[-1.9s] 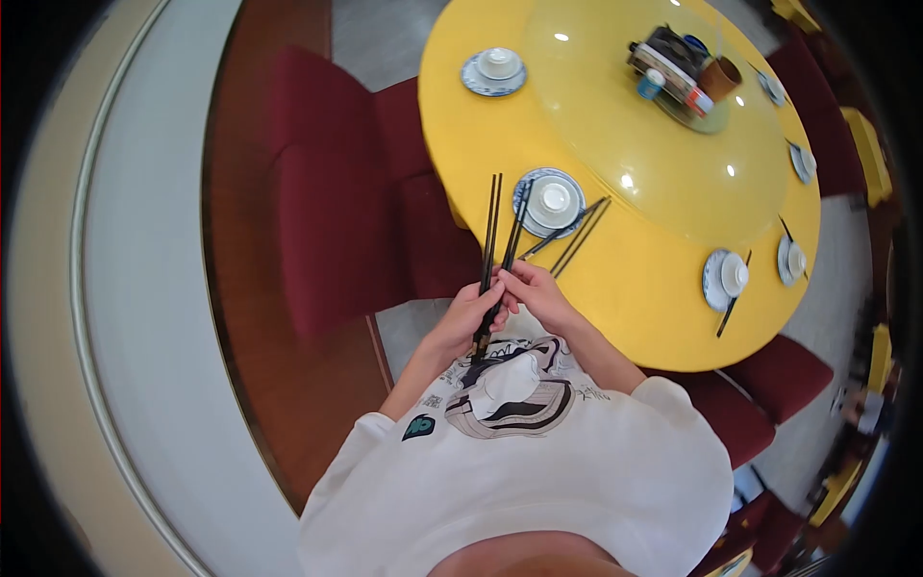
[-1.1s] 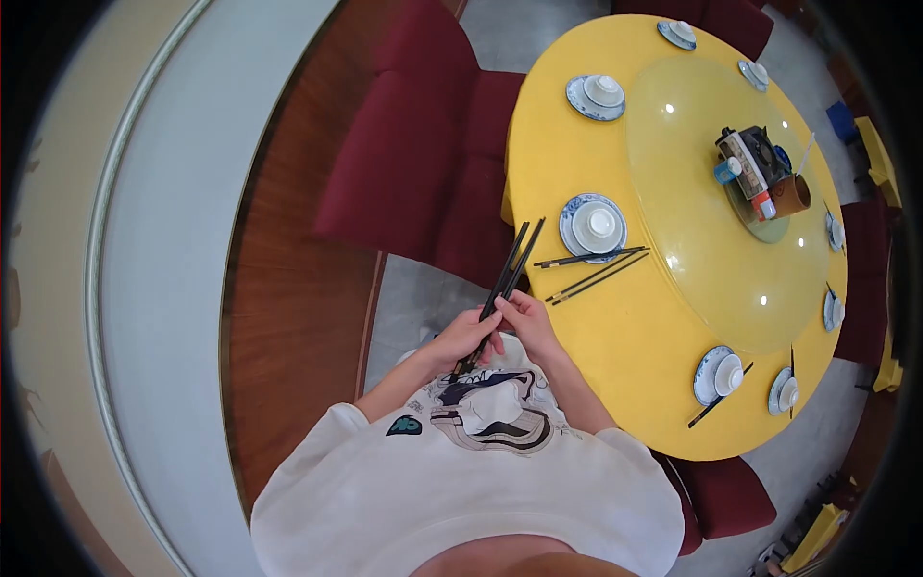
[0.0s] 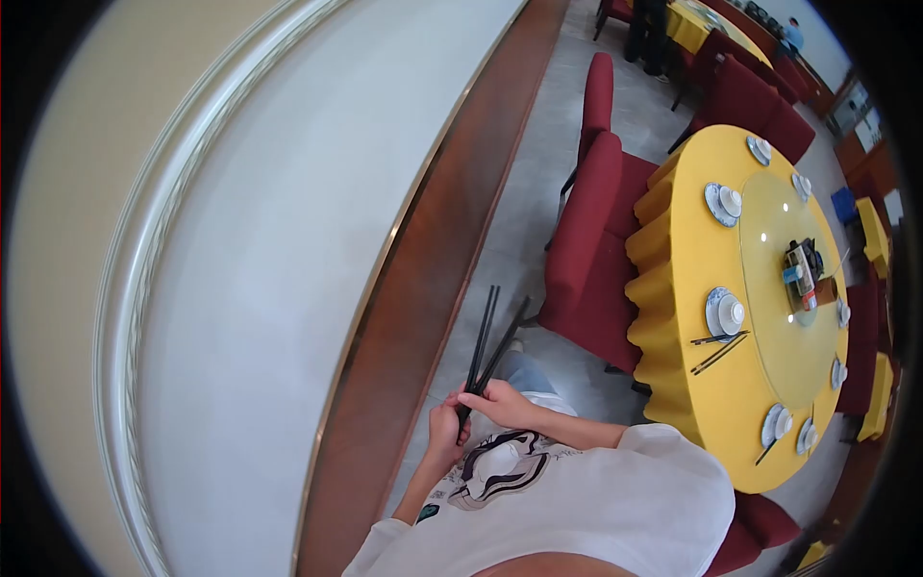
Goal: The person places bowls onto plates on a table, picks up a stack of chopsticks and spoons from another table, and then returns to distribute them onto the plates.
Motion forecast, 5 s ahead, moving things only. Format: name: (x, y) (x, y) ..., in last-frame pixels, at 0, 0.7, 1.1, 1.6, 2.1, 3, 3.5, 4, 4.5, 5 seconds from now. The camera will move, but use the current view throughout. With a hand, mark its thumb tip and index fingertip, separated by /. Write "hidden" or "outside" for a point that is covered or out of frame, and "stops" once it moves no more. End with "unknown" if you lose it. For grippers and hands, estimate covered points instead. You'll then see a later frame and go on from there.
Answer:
pair of black chopsticks: (480, 351) (590, 195) (643, 252) (660, 177) (645, 101) (665, 74) (674, 64) (714, 79) (751, 112) (773, 135)
pair of black chopsticks: (496, 356) (595, 194) (646, 250) (665, 173) (647, 94) (667, 70) (670, 57) (709, 85) (731, 111) (748, 148)
left hand: (451, 391)/(462, 410) (512, 125)/(512, 135) (606, 107)/(600, 92) (620, 87)/(620, 81) (620, 67)/(616, 68) (645, 52)/(641, 56) (657, 46)/(654, 48) (703, 70)/(698, 71) (734, 96)/(730, 96) (760, 116)/(756, 116)
right hand: (464, 396)/(457, 398) (564, 184)/(557, 186) (637, 221)/(632, 222) (653, 155)/(646, 151) (649, 81)/(647, 79) (665, 57)/(663, 58) (667, 48)/(663, 50) (700, 73)/(694, 69) (721, 94)/(717, 91) (741, 131)/(735, 133)

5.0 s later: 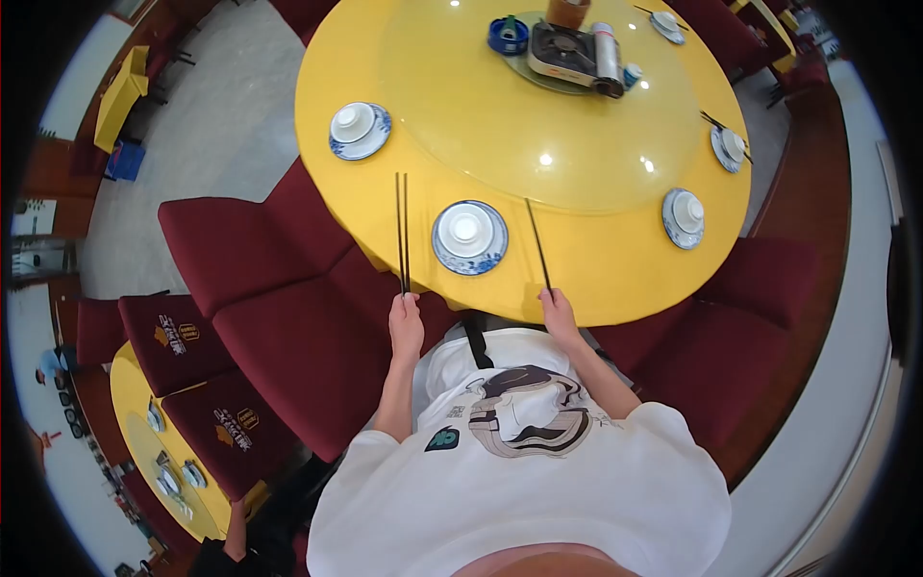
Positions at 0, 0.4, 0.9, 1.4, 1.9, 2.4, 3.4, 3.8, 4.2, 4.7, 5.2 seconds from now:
pair of black chopsticks: (402, 239) (378, 165) (369, 141) stops
pair of black chopsticks: (541, 252) (518, 230) (517, 227) (516, 227) (516, 231) (493, 228) (501, 232) stops
left hand: (408, 296)/(416, 301) (356, 209)/(360, 211) (350, 177)/(356, 182) (342, 176)/(341, 188) (387, 282)/(375, 281) (405, 299)/(394, 297) (665, 240)/(667, 220) (659, 241)/(657, 220) stops
right hand: (539, 289)/(536, 293) (537, 259)/(546, 259) (540, 258)/(547, 257) (538, 257)/(546, 257) (533, 269)/(543, 269) (489, 286)/(510, 259) (733, 264)/(740, 259) (756, 180)/(757, 178) (743, 141)/(742, 136) (736, 141)/(739, 139) (739, 134)/(742, 135)

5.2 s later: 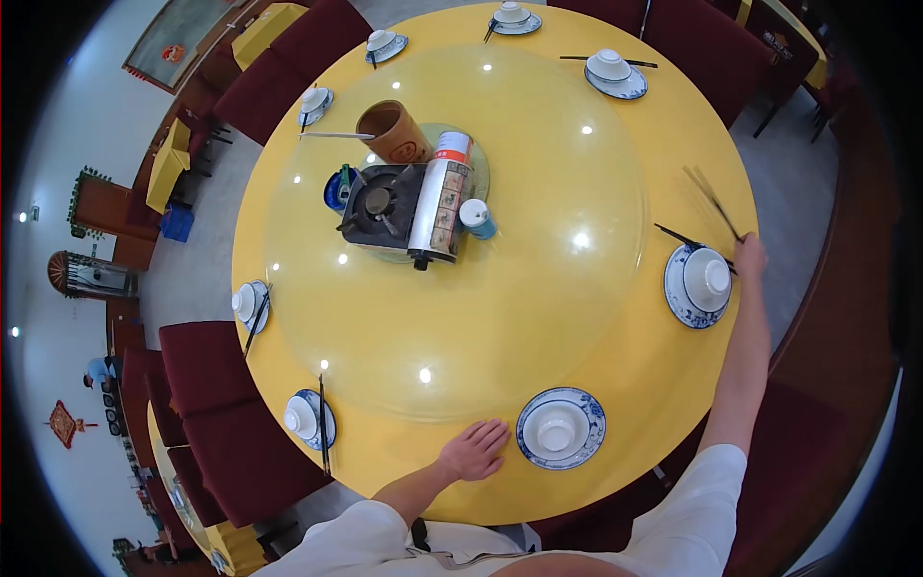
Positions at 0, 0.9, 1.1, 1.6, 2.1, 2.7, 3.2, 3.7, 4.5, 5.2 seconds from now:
pair of black chopsticks: (717, 208) (731, 291) (632, 350) (586, 399) (592, 408) (585, 429) (587, 443) stops
pair of black chopsticks: (697, 248) (697, 248) (697, 248) (697, 248) (697, 248) (697, 248) (697, 248) (705, 238) (705, 227) (696, 246)
left hand: (501, 459)/(506, 433) (504, 459)/(509, 432) (506, 459)/(510, 432) (504, 459)/(510, 433) (502, 458)/(508, 432) (502, 458)/(507, 433) (507, 453)/(513, 428) (521, 442)/(531, 422) stops
right hand: (736, 238)/(742, 238) (729, 331)/(735, 313) (661, 408)/(661, 384) (605, 453)/(609, 428) (597, 453)/(610, 433) (599, 472)/(608, 453) (666, 453)/(681, 440) (739, 273)/(743, 245) (725, 261)/(733, 257) (723, 271)/(719, 272)

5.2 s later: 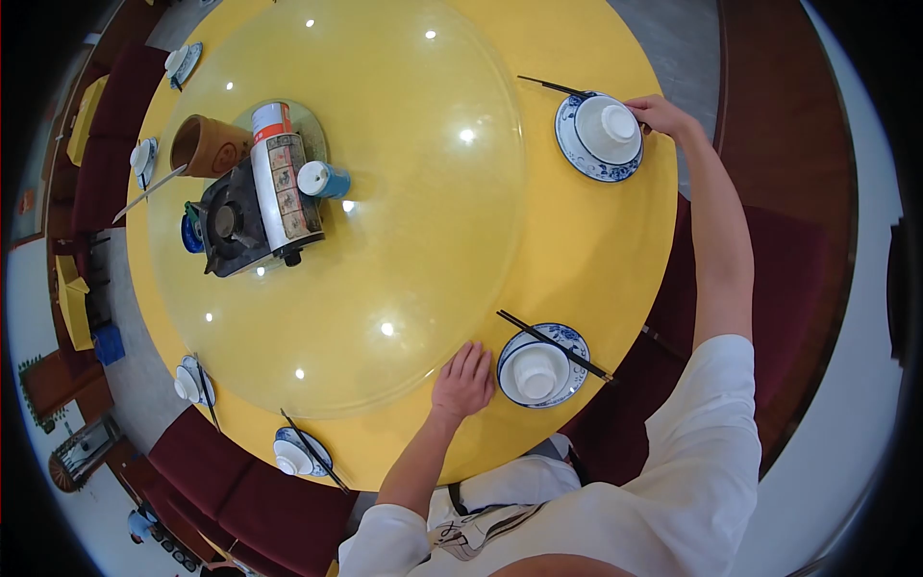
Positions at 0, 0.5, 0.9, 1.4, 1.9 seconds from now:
pair of black chopsticks: (581, 95) (585, 93) (599, 104) stops
right hand: (625, 111)/(620, 113) (627, 114)/(631, 116) (630, 112)/(649, 121) (640, 118)/(657, 133) (661, 123)/(663, 126)

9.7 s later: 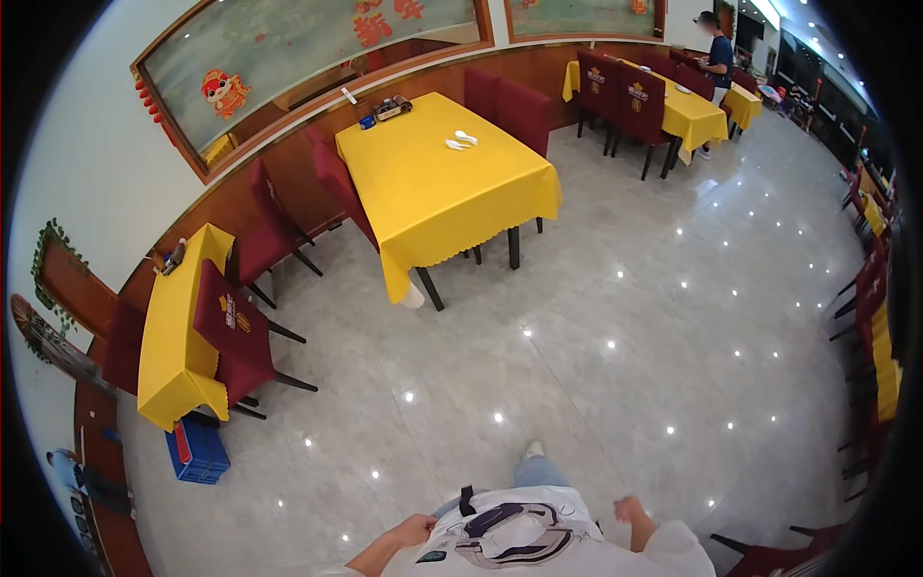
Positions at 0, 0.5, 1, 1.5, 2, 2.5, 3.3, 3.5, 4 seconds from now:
stack of white ceramic spoons: (456, 146) (456, 146) (456, 146) (456, 146) (456, 144) (466, 160) (462, 262) (473, 323) (462, 489)
stack of white ceramic spoons: (466, 138) (466, 138) (466, 138) (466, 138) (464, 136) (469, 140) (430, 231) (444, 290) (405, 467)
left hand: (437, 534)/(442, 531) (439, 373)/(444, 375) (414, 266)/(418, 272) (449, 160)/(446, 164) (461, 141)/(455, 148) (467, 160)/(465, 164) (468, 257)/(475, 266) (480, 316)/(486, 321) (465, 485)/(474, 481)
right hand: (611, 503)/(612, 508) (530, 282)/(533, 285) (513, 207)/(516, 214) (475, 130)/(480, 128) (467, 138)/(473, 137) (474, 141)/(476, 144) (442, 227)/(444, 227) (454, 281)/(457, 274) (412, 457)/(414, 450)

